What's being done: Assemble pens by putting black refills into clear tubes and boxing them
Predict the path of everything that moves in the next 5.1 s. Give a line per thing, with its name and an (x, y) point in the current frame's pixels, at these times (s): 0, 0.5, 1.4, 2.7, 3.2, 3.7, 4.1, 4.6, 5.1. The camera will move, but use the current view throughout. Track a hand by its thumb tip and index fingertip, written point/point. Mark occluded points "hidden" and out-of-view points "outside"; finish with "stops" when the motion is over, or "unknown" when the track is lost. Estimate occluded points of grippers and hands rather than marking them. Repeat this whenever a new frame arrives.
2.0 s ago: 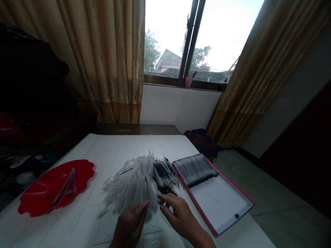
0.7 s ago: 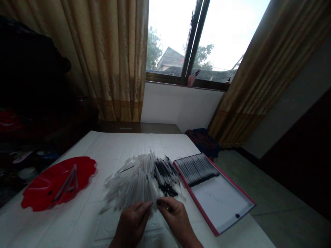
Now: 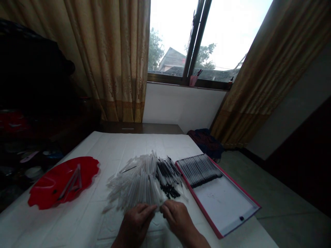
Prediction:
clear pen tube: (153, 207) (153, 207) (154, 209) (152, 212) (164, 218) (155, 219) stops
left hand: (152, 213)/(158, 208) (153, 214)/(158, 208) (154, 214)/(158, 208) (144, 212)/(146, 207) (141, 230)/(142, 227) (140, 218)/(141, 215) (142, 219)/(143, 214) (144, 218)/(148, 217) (144, 217)/(148, 218)
right hand: (162, 206)/(162, 215) (164, 206)/(163, 212) (164, 210)/(162, 212) (158, 214)/(153, 206) (170, 220)/(165, 219) (166, 219)/(161, 220) (166, 216)/(161, 217) (166, 219)/(166, 226) (167, 220)/(165, 226)

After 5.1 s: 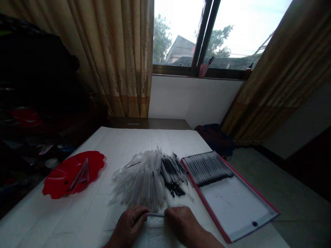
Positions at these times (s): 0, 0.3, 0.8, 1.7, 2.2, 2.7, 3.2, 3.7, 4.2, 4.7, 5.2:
clear pen tube: (156, 215) (164, 213) (214, 202) (213, 207) (216, 218) stops
black pen refill: hidden hidden hidden hidden hidden hidden hidden (181, 177) (193, 182) (180, 193) (178, 193)
left hand: (147, 213)/(150, 214) (144, 210)/(147, 199) (142, 211)/(145, 204) (141, 210)/(144, 205) (140, 209)/(143, 205) (153, 216)/(157, 204) (149, 208)/(151, 200) (149, 207)/(152, 199) (147, 204)/(149, 196) stops
right hand: (170, 217)/(168, 223) (178, 213)/(174, 215) (221, 208)/(216, 207) (212, 202)/(209, 202) (171, 204)/(171, 205) (177, 211)/(173, 213) (187, 182)/(184, 181) (185, 180)/(184, 185) (204, 186)/(201, 184) (201, 191)/(198, 192) (198, 190)/(195, 192)

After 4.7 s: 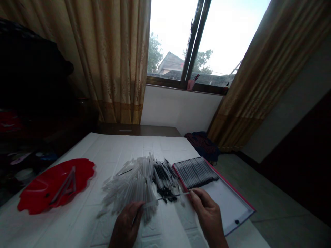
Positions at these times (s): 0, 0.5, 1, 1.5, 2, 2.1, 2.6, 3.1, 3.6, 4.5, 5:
black pen tip: hidden hidden hidden (166, 199) (163, 203) (163, 204) stops
left hand: (141, 213)/(144, 204) (141, 214)/(143, 204) (142, 214)/(145, 206) (143, 213)/(145, 205) (144, 214)/(148, 207) (144, 214)/(148, 206) (144, 215)/(148, 207) (145, 216)/(150, 208) stops
right hand: (192, 193)/(189, 194) (189, 192)/(187, 195) (171, 201)/(165, 198) (169, 204)/(166, 203) (165, 206)/(163, 205) (165, 207)/(162, 205) (167, 207)/(162, 206) (165, 205)/(164, 215) (164, 204)/(159, 202) (162, 205)/(160, 207) (164, 206)/(162, 206)

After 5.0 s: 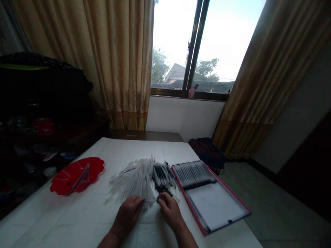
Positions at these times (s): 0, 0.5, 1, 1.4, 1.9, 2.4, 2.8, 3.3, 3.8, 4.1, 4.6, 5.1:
clear pen tube: (148, 200) (148, 200) (148, 200) (147, 204) (157, 197) (154, 200) (151, 202) (151, 203) (148, 203) (147, 203) (150, 202) (151, 201)
left hand: (142, 203)/(146, 201) (143, 204)/(146, 200) (143, 205)/(147, 201) (141, 206)/(143, 203) (108, 201)/(109, 199) (137, 200)/(140, 198) (141, 201)/(143, 199) (144, 203)/(144, 203) (143, 202)/(144, 204) (143, 201)/(143, 203) (141, 199)/(142, 198) (141, 197)/(141, 197)
right hand: (159, 199)/(158, 200) (160, 196)/(159, 205) (156, 203)/(154, 195) (155, 209)/(152, 205) (160, 201)/(157, 200) (158, 203)/(155, 204) (157, 206)/(153, 205) (156, 208)/(152, 207) (153, 206)/(151, 210) (151, 205)/(149, 209) (160, 207)/(157, 206) (161, 207)/(158, 202)

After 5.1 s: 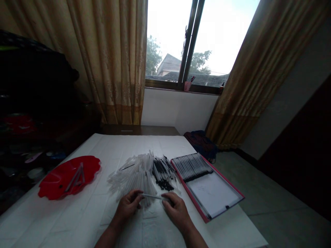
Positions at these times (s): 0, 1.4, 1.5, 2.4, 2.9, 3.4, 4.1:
clear pen tube: (154, 197) (202, 193) (202, 193) (195, 191) (200, 201) stops
black pen refill: hidden hidden hidden hidden (159, 176) (163, 177) (159, 185)
left hand: (143, 194)/(143, 193) (141, 193)/(141, 193) (141, 193)/(141, 193) (135, 189)/(137, 189) (122, 186)/(122, 186) (124, 188)/(125, 188) (135, 183)/(137, 184)
right hand: (164, 201)/(161, 197) (212, 198)/(210, 197) (211, 200)/(209, 199) (194, 192)/(191, 193) (159, 181)/(162, 182) (170, 182)/(169, 186) (163, 193)/(160, 193)

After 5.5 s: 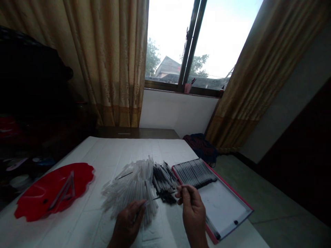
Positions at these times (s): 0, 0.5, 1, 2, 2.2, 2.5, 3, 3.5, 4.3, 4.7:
black pen refill: (163, 196) (155, 201) hidden hidden hidden hidden hidden hidden hidden hidden
clear pen tube: (142, 205) (142, 208) (145, 207) (143, 203) (144, 203) (146, 204) (149, 207) (147, 206) (117, 210) (140, 188)
black pen tip: hidden hidden hidden hidden (174, 200) (176, 199) (160, 205) (155, 204) (126, 208) (147, 187)
left hand: (143, 209)/(146, 203) (146, 210)/(149, 204) (146, 212)/(149, 205) (144, 208)/(147, 199) (145, 209)/(148, 201) (146, 210)/(149, 203) (148, 213)/(153, 207) (147, 212)/(152, 205) (117, 213)/(122, 207) (140, 190)/(143, 187)
right hand: (184, 189)/(181, 188) (167, 194)/(163, 194) (153, 213)/(150, 199) (180, 205)/(175, 200) (177, 204)/(173, 199) (178, 202)/(175, 201) (161, 208)/(159, 204) (159, 207)/(153, 205) (131, 210)/(125, 208) (149, 186)/(147, 190)

